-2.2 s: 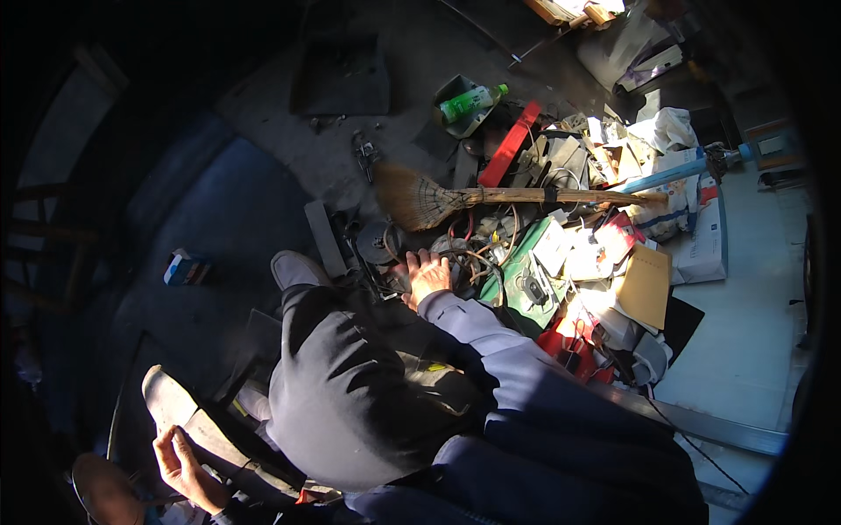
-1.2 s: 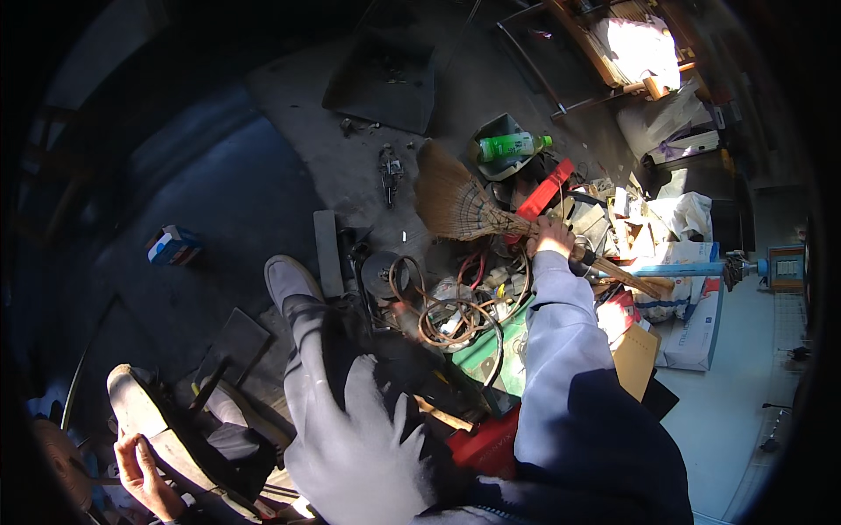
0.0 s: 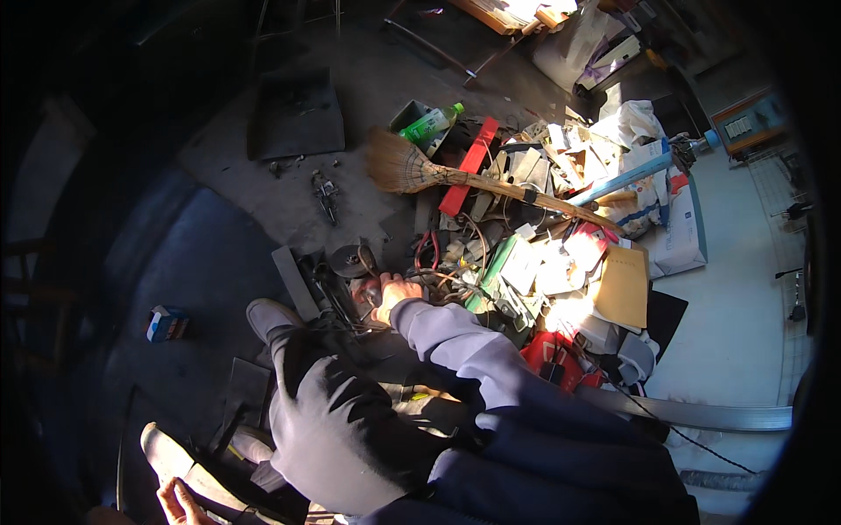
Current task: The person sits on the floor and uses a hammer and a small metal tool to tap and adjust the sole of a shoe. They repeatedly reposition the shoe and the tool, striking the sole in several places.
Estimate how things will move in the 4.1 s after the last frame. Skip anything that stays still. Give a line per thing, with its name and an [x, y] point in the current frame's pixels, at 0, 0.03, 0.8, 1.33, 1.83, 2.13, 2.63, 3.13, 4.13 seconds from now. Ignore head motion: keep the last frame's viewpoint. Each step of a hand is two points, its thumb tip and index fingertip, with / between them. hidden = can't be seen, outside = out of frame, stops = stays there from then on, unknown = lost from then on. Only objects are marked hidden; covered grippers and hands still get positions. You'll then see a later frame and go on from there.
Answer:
red angle grinder with cord: [372, 294] [374, 288] [407, 259] [392, 276] [396, 278] [397, 279] [428, 230] [431, 242] [429, 250]
right hand: [377, 313]/[386, 280] [380, 308]/[390, 275] [402, 282]/[414, 245] [377, 296]/[376, 269] [398, 302]/[408, 262] [415, 322]/[420, 273] [435, 238]/[447, 221] [442, 258]/[455, 226] [439, 273]/[452, 252]

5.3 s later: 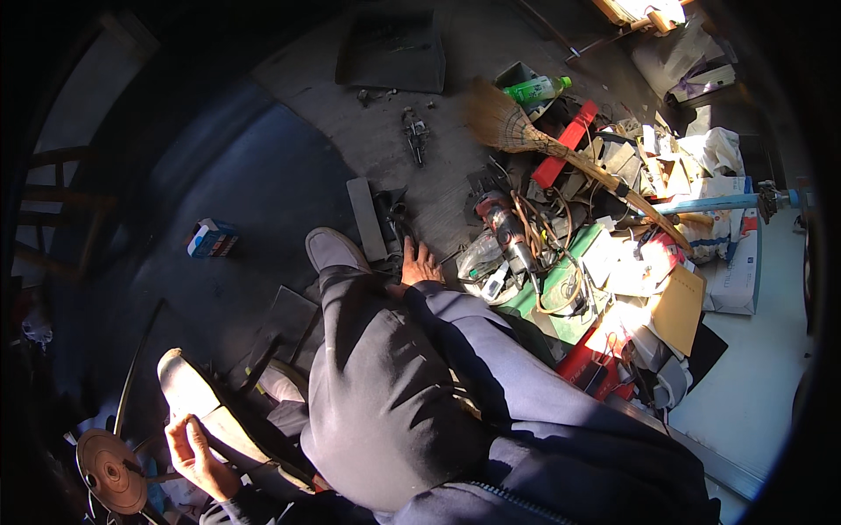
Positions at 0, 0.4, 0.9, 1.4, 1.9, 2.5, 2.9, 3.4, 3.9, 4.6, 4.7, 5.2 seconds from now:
dark shoe with pale sole: [214, 413] [214, 420] [215, 417] [216, 420] [202, 418] [227, 409] [236, 402] [244, 412] [245, 421] stops
wooden-handled hammer: hidden hidden hidden hidden hidden hidden [493, 230] outside [162, 509] [153, 505] [163, 507] [161, 500]
bunch of dark metal tools: [401, 230] [404, 238] [434, 206] [447, 220] [447, 220] [447, 220] [447, 220] hidden hidden hidden hidden hidden
gray rectangular sharpening stone: [367, 218] [367, 218] [367, 218] [386, 252] hidden hidden hidden hidden hidden hidden hidden hidden
left hand: [188, 424]/[182, 416] [189, 430]/[185, 422] [190, 431]/[188, 423] [191, 430]/[188, 423] [177, 423]/[173, 414] [200, 412]/[198, 408] [207, 395]/[202, 389] [210, 397]/[204, 393] [213, 399]/[209, 399] stops
right hand: [392, 284]/[413, 233] [412, 270]/[419, 231] [414, 233]/[418, 203] [401, 246]/[393, 227] [444, 345]/[440, 332] [471, 348]/[475, 338] [499, 222]/[491, 209] [257, 451]/[191, 414] [251, 430]/[190, 397] [246, 422]/[181, 398] [254, 418]/[192, 390] [265, 417]/[204, 384]

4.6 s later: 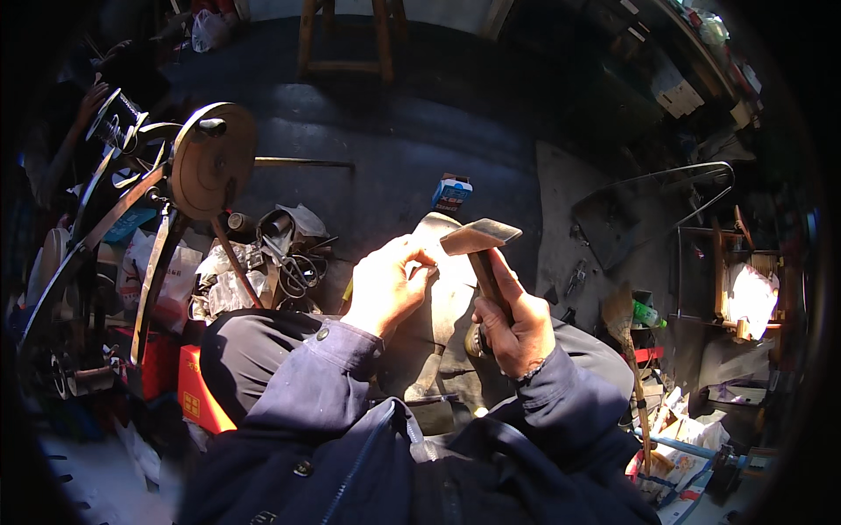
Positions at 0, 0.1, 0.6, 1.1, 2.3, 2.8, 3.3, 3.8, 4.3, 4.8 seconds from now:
wooden-handled hammer: [482, 260] [466, 270] [470, 266] [469, 278] [482, 258] [459, 266] [470, 259] [459, 268] [459, 268] [469, 261]
left hand: [431, 267]/[429, 263] [430, 268]/[428, 264] [429, 270]/[429, 264] [419, 250]/[413, 238] [425, 254]/[421, 252] [422, 253]/[420, 256] stops
right hand: [482, 304]/[484, 248] [480, 307]/[480, 252] [479, 315]/[477, 258] [478, 319]/[479, 263] [478, 308]/[479, 249] [467, 305]/[467, 252] [473, 299]/[474, 245] [466, 304]/[464, 254] [470, 307]/[467, 256] [474, 302]/[474, 254]

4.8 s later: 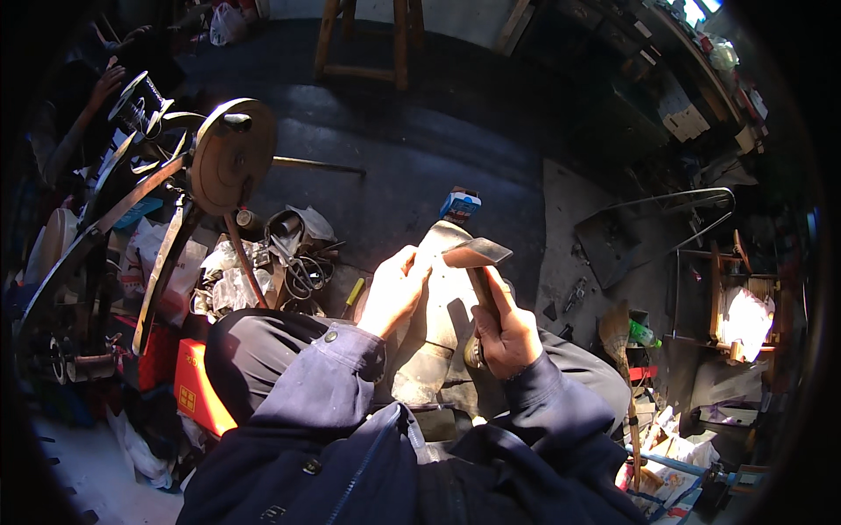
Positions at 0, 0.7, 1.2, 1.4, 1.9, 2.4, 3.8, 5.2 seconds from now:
dark shoe with pale sole: [432, 311] [439, 310] [440, 308] [439, 309] [442, 309] [441, 308] [454, 297] [532, 251]
wooden-handled hammer: [478, 273] [511, 276] [538, 208] [484, 282] [533, 275] [691, 281] hidden [437, 357]
left hand: [428, 260]/[429, 269] [428, 258]/[430, 267] [427, 259]/[428, 268] [428, 260]/[430, 266] [428, 258]/[430, 266] [428, 260]/[429, 269] [414, 261]/[427, 262] [448, 277]/[457, 275]
right hand: [480, 312]/[483, 267] [487, 300]/[489, 278] [532, 267]/[528, 259] [490, 305]/[499, 288] [509, 302]/[515, 292] [623, 298]/[615, 273] [413, 372]/[479, 328] [575, 290]/[539, 262]

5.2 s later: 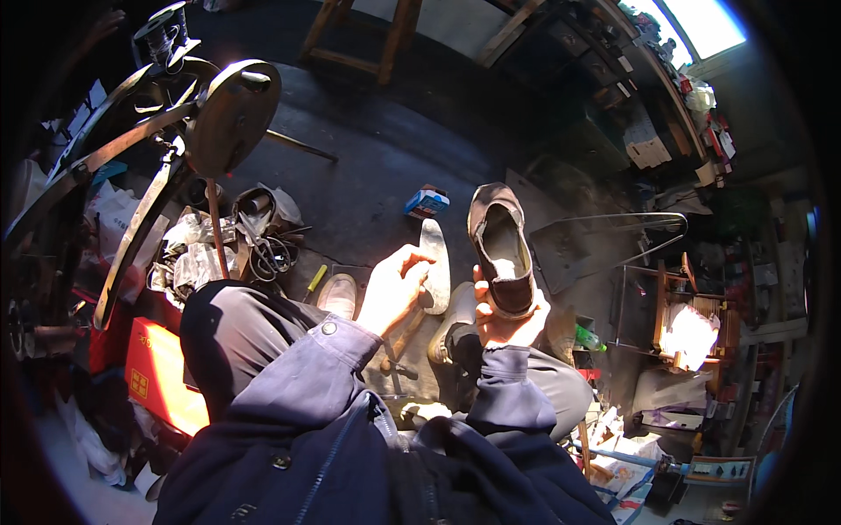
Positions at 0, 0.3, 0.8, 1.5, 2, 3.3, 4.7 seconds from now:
dark shoe with pale sole: [502, 249] [479, 235] [443, 274] [430, 283] [435, 271] stops
left hand: [425, 266]/[434, 265] [422, 266]/[430, 262] [383, 241]/[390, 228] [270, 359]/[270, 355] [259, 330]/[254, 327] [260, 315]/[253, 309] [365, 252]/[372, 242]
right hand: [540, 287]/[507, 260] [510, 252]/[489, 240] [445, 329]/[470, 288] [449, 315]/[468, 273] [469, 301]/[487, 262] [468, 304]/[463, 292] [377, 281]/[390, 235]

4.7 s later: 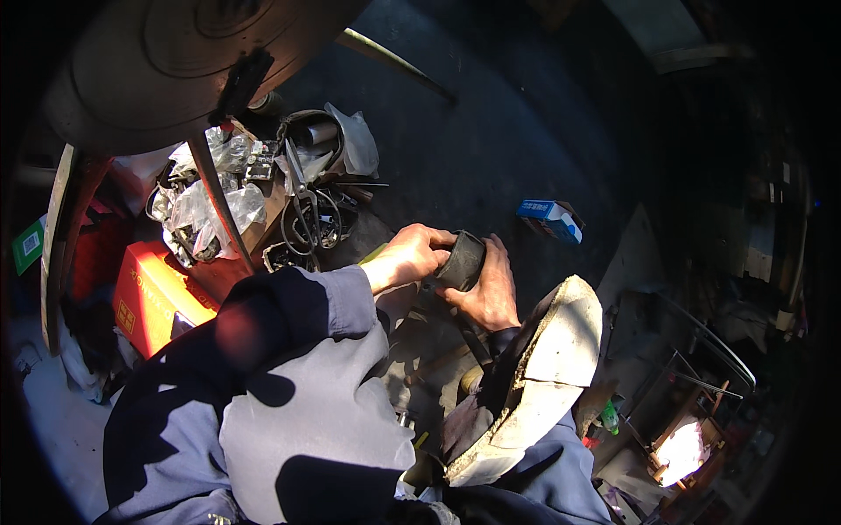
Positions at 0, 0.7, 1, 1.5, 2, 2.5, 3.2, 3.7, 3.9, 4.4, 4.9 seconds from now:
small black container: [460, 261] [461, 265] [456, 269] [450, 270] [446, 258] [451, 255] [448, 241] [449, 233] [449, 229] [443, 224] [443, 223]
left hand: [449, 257]/[462, 242] [445, 270]/[458, 260] [439, 269]/[446, 264] [432, 271]/[439, 263] [426, 262]/[435, 249] [437, 254]/[445, 246] [434, 239]/[438, 225] [434, 228]/[439, 215] [430, 220]/[433, 210] [422, 204]/[421, 198] [410, 197]/[420, 194]
right hand: [447, 293]/[489, 238] [447, 294]/[478, 242] [446, 294]/[473, 243] [441, 293]/[466, 244] [433, 282]/[460, 236] [440, 279]/[466, 235] [438, 261]/[465, 223] [439, 252]/[467, 220] [438, 252]/[470, 220] [436, 250]/[471, 213] [439, 251]/[472, 209]

